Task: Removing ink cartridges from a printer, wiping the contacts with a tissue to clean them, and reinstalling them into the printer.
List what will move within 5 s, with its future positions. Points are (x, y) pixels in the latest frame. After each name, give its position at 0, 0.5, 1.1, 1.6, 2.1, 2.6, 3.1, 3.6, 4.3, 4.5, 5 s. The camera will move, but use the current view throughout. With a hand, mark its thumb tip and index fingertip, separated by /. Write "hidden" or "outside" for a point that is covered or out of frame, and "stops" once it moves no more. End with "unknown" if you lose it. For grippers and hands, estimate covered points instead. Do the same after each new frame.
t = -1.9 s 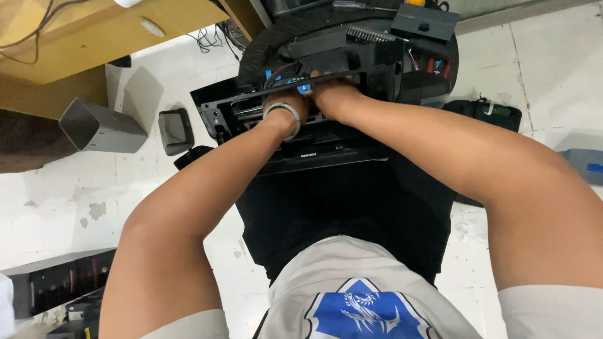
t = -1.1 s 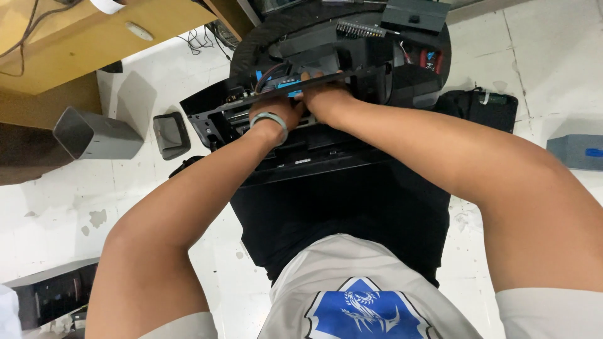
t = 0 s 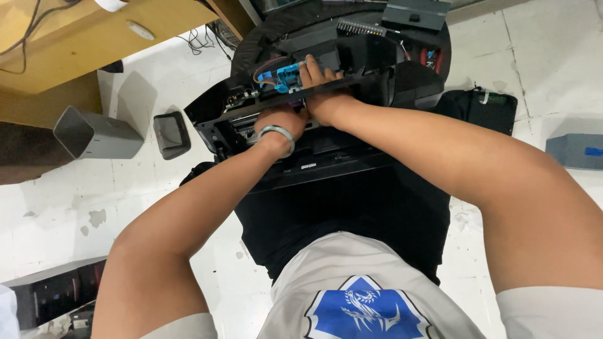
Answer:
black inkjet printer: (309, 116) (310, 115) (311, 115) (313, 115) (316, 124) (308, 121) (316, 107) (324, 107) (311, 79) (309, 76) (312, 83)
black ink cartridge with purple top: hidden hidden hidden (301, 123) (278, 187) (249, 171) (237, 156) (257, 157) (222, 96) (236, 99) (275, 118)
left hand: (306, 107)/(293, 121) (307, 104)/(297, 102) (307, 112)/(296, 109) (302, 133)/(287, 135) (271, 199)/(269, 176) (246, 182)/(241, 166) (227, 164)/(231, 148) (247, 165)/(246, 156) (213, 99)/(222, 94) (227, 104)/(231, 108) (274, 125)/(270, 121)
right hand: (305, 105)/(300, 64) (313, 106)/(302, 67) (310, 101)/(301, 68) (314, 103)/(303, 70) (318, 131)/(302, 101) (326, 160)/(322, 145) (375, 49)/(394, 34) (407, 57)/(417, 72) (391, 73)/(400, 88) (382, 75)/(405, 78) (314, 77)/(306, 66)

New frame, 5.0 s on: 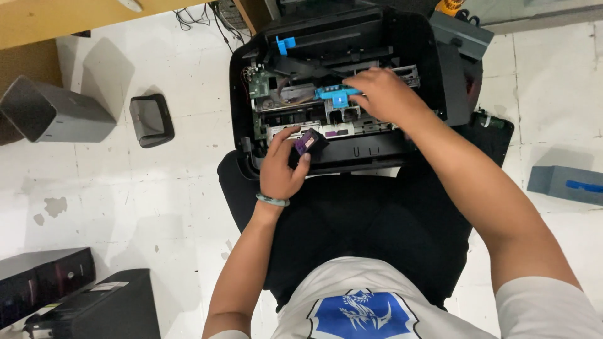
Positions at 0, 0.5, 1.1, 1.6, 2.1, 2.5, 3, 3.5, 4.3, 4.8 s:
black ink cartridge with purple top: (310, 143) (317, 150) (326, 151) (357, 187) (337, 182) (324, 148) (343, 143) (349, 109) (325, 87) (328, 85)
crumpled white tissue: hidden hidden hidden hidden hidden hidden hidden (435, 82) (324, 79) (347, 70)
left hand: (308, 152)/(302, 145) (314, 159)/(307, 152) (324, 163)/(315, 154) (357, 203)/(349, 182) (341, 193)/(333, 173) (329, 156)/(322, 138) (347, 151)/(341, 132) (343, 119)/(349, 93) (325, 96)/(318, 76) (326, 94)/(319, 71)
right hand: (351, 98)/(344, 84) (351, 92)/(341, 76) (375, 105)/(370, 89) (365, 192)/(366, 161) (371, 185)/(382, 149) (491, 104)/(492, 96) (456, 123)/(454, 118) (434, 83)/(438, 95) (334, 90)/(327, 84) (355, 78)/(347, 69)

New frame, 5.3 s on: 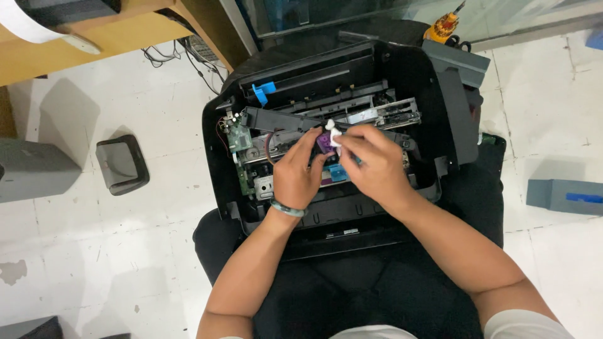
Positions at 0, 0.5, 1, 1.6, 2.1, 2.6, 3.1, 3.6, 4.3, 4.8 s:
black ink cartridge with purple top: (326, 142) (328, 139) (331, 141) (330, 145) (332, 146) (339, 147) (339, 146) (339, 147) (335, 145) (333, 146)
crumpled white tissue: (334, 134) (368, 122) (351, 123) (341, 132) (340, 129) (351, 142) (360, 132) (356, 137) (355, 143) (343, 155)
left hand: (324, 150)/(319, 128) (327, 147)/(319, 126) (329, 149)/(321, 128) (330, 150)/(327, 129) (334, 151)/(329, 129) (336, 153)/(336, 131) (334, 152)/(332, 129) stops
right hand: (343, 142)/(336, 138) (372, 126)/(371, 117) (358, 132)/(351, 130) (355, 139)/(334, 135) (347, 144)/(338, 132) (349, 145)/(351, 144) (357, 133)/(360, 120) (360, 134)/(351, 132) (366, 139)/(353, 137) (354, 151)/(339, 151)

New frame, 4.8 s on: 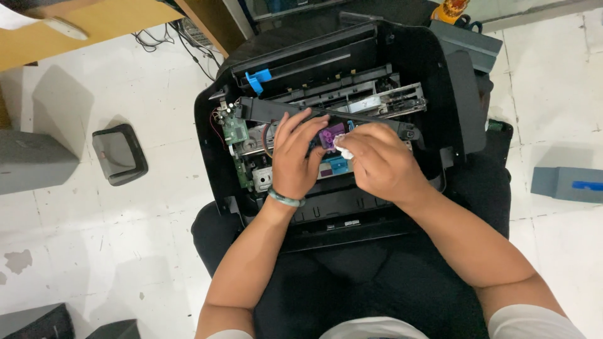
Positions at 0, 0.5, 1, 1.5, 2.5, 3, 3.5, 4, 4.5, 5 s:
black ink cartridge with purple top: (332, 137) (332, 135) (334, 140) (322, 140) (346, 175) (325, 144) (327, 147) (331, 149) (323, 136) (329, 142)
crumpled white tissue: (342, 147) (344, 144) (368, 127) (377, 120) (366, 155) (364, 149) (359, 155) (351, 147) (379, 127) (356, 141)
left hand: (331, 142)/(327, 119) (332, 141)/(326, 119) (336, 150)/(327, 123) (308, 145)/(313, 118) (335, 183)/(350, 142) (315, 153)/(332, 137) (314, 153)/(335, 141) (327, 157)/(338, 145) (316, 142)/(327, 135) (322, 149)/(336, 138)
right hand: (354, 142)/(338, 143) (355, 139)/(343, 137) (364, 127)/(371, 110) (367, 122)/(386, 92) (367, 156)/(390, 119) (362, 153)/(405, 119) (356, 158)/(399, 134) (356, 147)/(355, 140) (387, 121)/(388, 103) (359, 142)/(374, 137)

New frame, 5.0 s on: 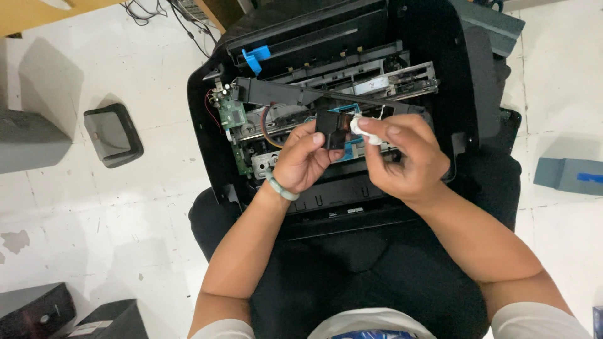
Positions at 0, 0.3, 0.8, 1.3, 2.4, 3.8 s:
crumpled white tissue: (364, 129) (363, 129) (394, 117) (361, 126) (372, 111) (354, 142)
right hand: (366, 130)/(385, 126) (363, 128)/(366, 124) (390, 113)/(424, 112) (362, 128)/(392, 102) (373, 115)/(389, 105) (355, 130)/(357, 130)

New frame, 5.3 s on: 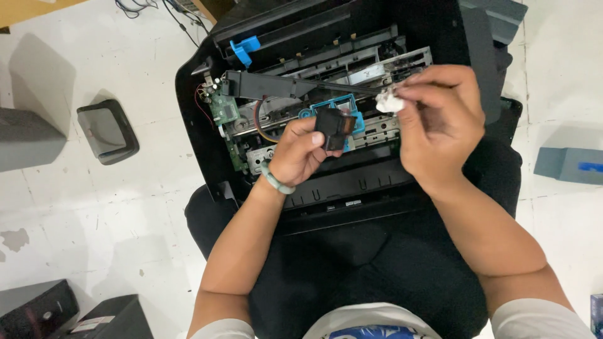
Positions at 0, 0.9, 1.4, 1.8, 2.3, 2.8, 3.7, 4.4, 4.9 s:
black ink cartridge with purple top: (334, 128) (328, 122) (334, 121) (332, 117) (334, 117) (293, 98) (262, 156) (353, 236) (378, 230)
crumpled white tissue: (389, 101) (395, 86) (340, 140) (342, 120) (335, 132) (407, 75) (496, 91) (579, 221) (579, 221)
left hand: (323, 138)/(336, 125) (311, 125)/(336, 124) (324, 131)/(343, 117) (323, 131)/(341, 120) (329, 135)/(344, 120) (285, 112)/(299, 91) (257, 174)/(268, 129) (354, 253)/(304, 202) (231, 235)/(215, 223)
right hand: (402, 89)/(397, 91) (406, 83)/(419, 75) (355, 129)/(350, 142) (365, 111)/(344, 112) (347, 127)/(338, 131) (440, 78)/(439, 96) (497, 85)/(500, 80) (363, 262)/(356, 202) (368, 241)/(389, 210)

